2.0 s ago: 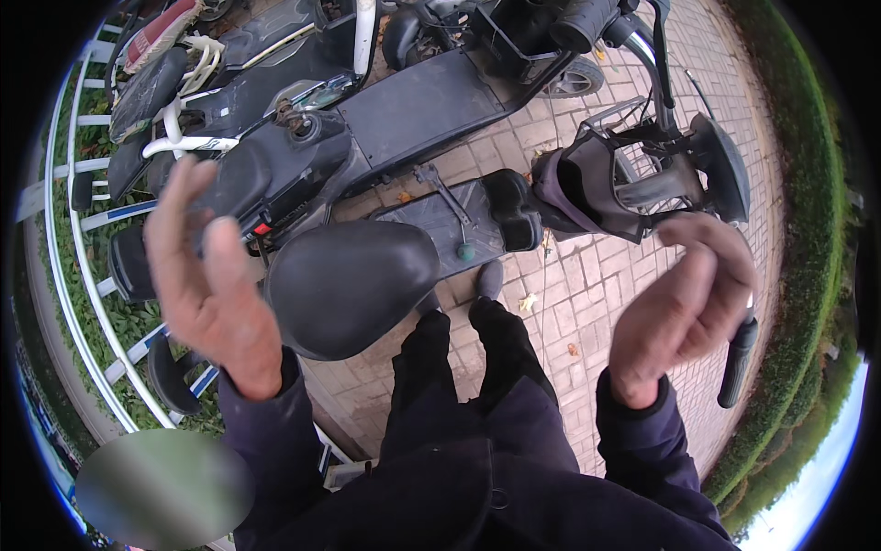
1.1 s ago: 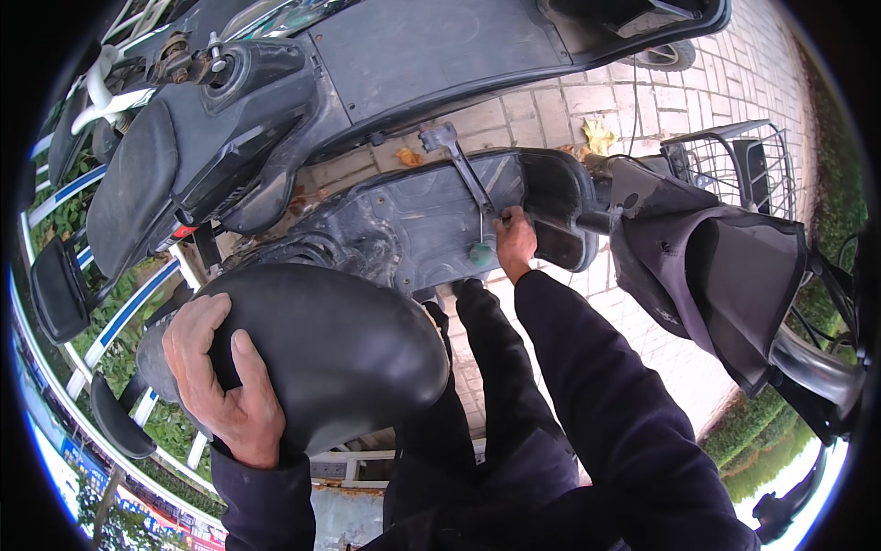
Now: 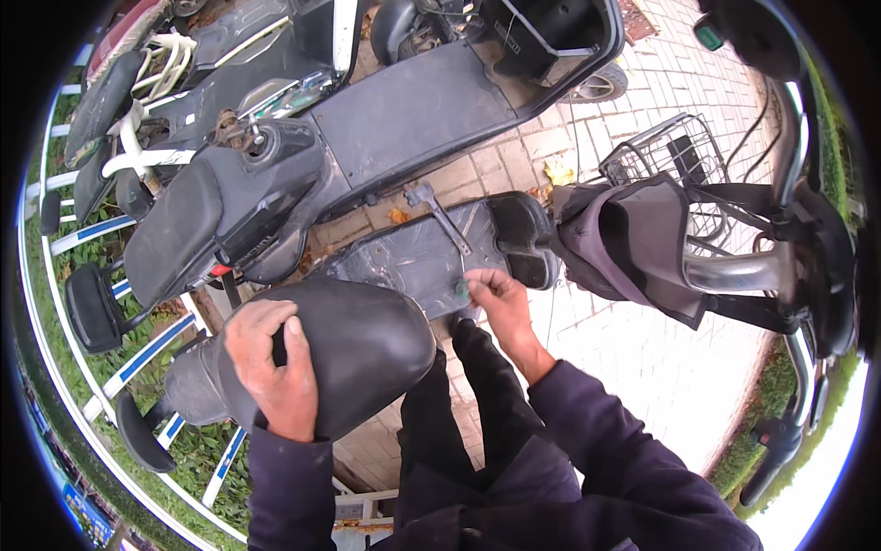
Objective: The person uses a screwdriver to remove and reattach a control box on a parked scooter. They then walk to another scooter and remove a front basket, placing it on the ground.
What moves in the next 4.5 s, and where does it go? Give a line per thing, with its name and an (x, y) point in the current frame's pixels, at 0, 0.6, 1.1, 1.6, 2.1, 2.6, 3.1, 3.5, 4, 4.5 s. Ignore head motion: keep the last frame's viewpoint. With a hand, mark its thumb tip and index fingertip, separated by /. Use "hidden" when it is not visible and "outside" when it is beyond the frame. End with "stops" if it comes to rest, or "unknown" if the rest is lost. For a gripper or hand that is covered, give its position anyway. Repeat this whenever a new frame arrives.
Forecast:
green-handled screwdriver: (463, 285) (463, 285) (463, 285) (463, 285) (505, 366) (445, 504) (452, 550) outside outside outside
small metal screw: (465, 277) (410, 292) (338, 312) (327, 317) hidden hidden hidden hidden hidden hidden
left hand: (304, 322)/(298, 307) (413, 375)/(408, 369) (338, 318)/(330, 309) (332, 319)/(319, 312) (341, 321)/(335, 318) (391, 392)/(408, 369) (371, 429)/(393, 422) (383, 445)/(404, 430) (389, 447)/(409, 429) (398, 442)/(421, 426)
right hand: (469, 288)/(465, 281) (430, 387)/(416, 369) (480, 294)/(489, 284) (466, 308)/(460, 292) (488, 383)/(500, 345) (452, 497)/(438, 471) (470, 533)/(438, 516) (478, 544)/(443, 529) (485, 549)/(450, 533) (491, 550)/(455, 521)

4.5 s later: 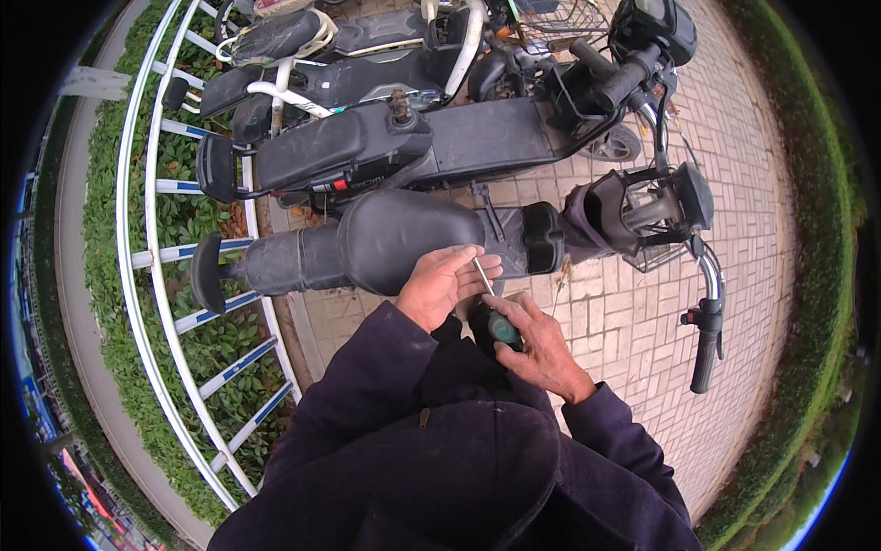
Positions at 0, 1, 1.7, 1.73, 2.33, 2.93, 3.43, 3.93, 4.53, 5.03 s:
green-handled screwdriver: (501, 324) (512, 256) (684, 158) (688, 157) (700, 141) (720, 97) (682, 31) (654, 13) (646, 5) outside
small metal screw: hidden hidden (620, 57) (627, 54) (653, 57) (691, 41) (666, 4) outside stops
left hand: (470, 248)/(480, 251) (483, 182)/(492, 185) (614, 61)/(621, 67) (623, 59)/(631, 66) (656, 57)/(656, 66) (692, 37)/(691, 51) (665, 5)/(666, 13) outside/(649, 7) (645, 3)/(650, 12) outside/(646, 5)
right hand: (503, 347)/(490, 298) (486, 294)/(486, 244) (620, 194)/(627, 131) (625, 196)/(632, 132) (629, 177)/(657, 129) (658, 129)/(687, 95) (638, 66)/(657, 44) (623, 44)/(631, 30) (615, 40)/(629, 26) (620, 34)/(625, 18)

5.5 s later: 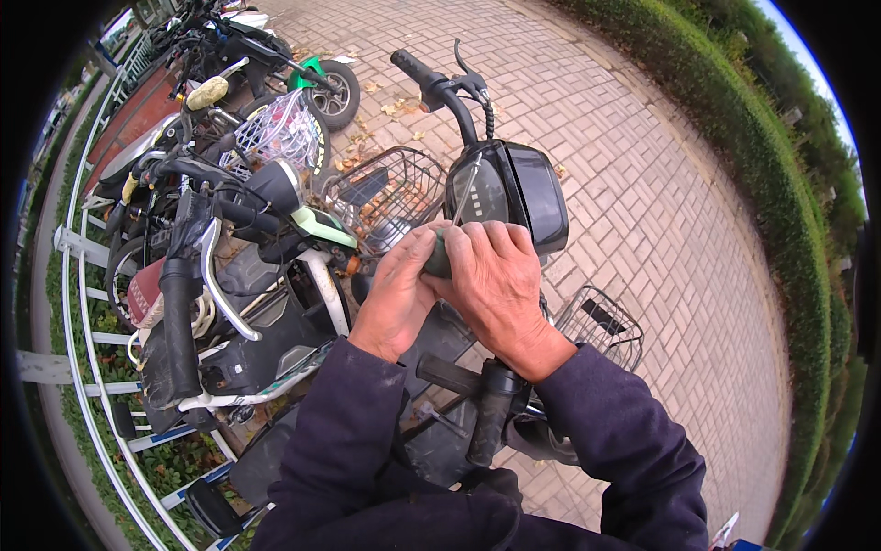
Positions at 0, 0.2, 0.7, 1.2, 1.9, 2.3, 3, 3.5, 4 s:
green-handled screwdriver: (439, 249) (434, 240) (398, 190) (411, 174) (417, 171) stops
left hand: (421, 232)/(447, 226) (419, 227)/(433, 217) (405, 180)/(404, 175) (422, 170)/(418, 158) (434, 163)/(429, 158) (436, 160)/(434, 150) (430, 160)/(422, 146) (416, 166)/(413, 151) (426, 161)/(416, 146)
right hand: (436, 277)/(449, 231) (447, 274)/(467, 219) (508, 191)/(548, 152) (507, 190)/(546, 154) (516, 184)/(548, 153) (525, 185)/(550, 156) (521, 187)/(547, 156) (518, 190)/(545, 158) (509, 190)/(543, 151)

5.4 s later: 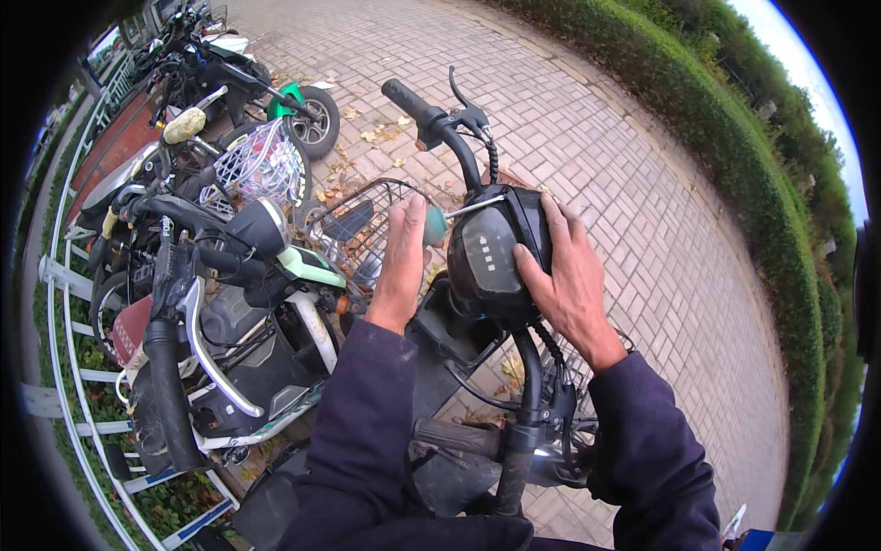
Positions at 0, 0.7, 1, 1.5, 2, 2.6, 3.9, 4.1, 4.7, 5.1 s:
green-handled screwdriver: (434, 223) (433, 220) (423, 219) (420, 217) (423, 222) (420, 218) (422, 223) (422, 223) (421, 222) (413, 223)
left hand: (416, 203)/(428, 206) (415, 200)/(428, 215) (417, 208)/(425, 199) (414, 206)/(417, 196) (405, 206)/(419, 206) (406, 200)/(417, 204) (415, 202)/(412, 194) (424, 205)/(410, 178) (407, 198)/(412, 186) (399, 195)/(414, 212)

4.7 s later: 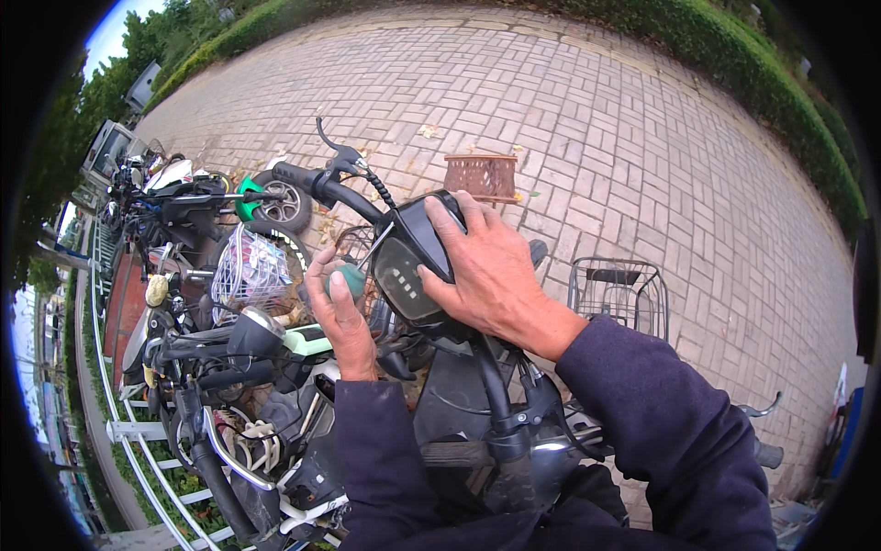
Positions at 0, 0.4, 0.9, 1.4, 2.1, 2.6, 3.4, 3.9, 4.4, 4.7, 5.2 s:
left hand: (323, 270)/(331, 251) (324, 266)/(350, 268) (312, 268)/(346, 261) (335, 270)/(329, 246) (338, 264)/(336, 244) (341, 269)/(332, 245) (337, 266)/(323, 240) (339, 259)/(347, 256) (318, 263)/(351, 248) (323, 262)/(353, 262) (329, 253)/(364, 260)

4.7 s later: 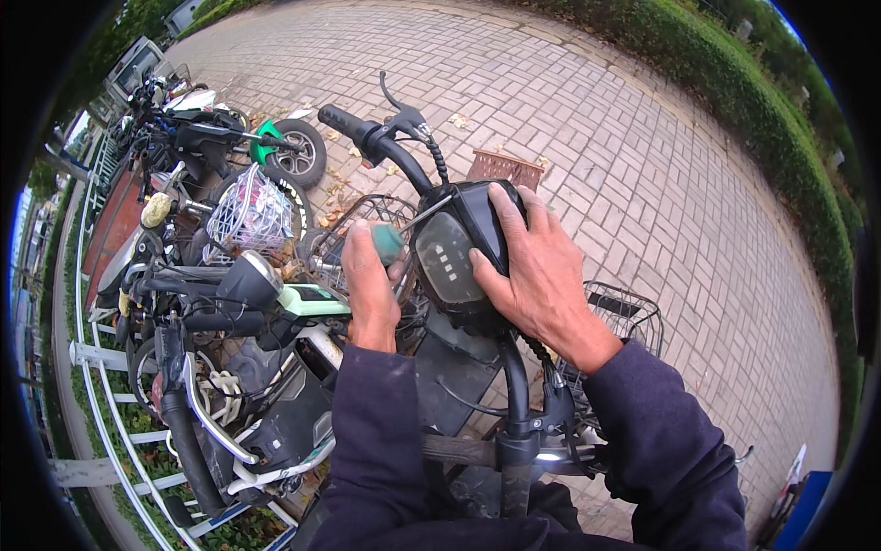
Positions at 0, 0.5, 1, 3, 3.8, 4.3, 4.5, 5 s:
left hand: (354, 220)/(384, 228) (365, 212)/(396, 229) (379, 221)/(384, 208) (371, 213)/(383, 220) (372, 210)/(399, 219) (371, 217)/(391, 213) (350, 209)/(398, 220) (375, 231)/(392, 225)

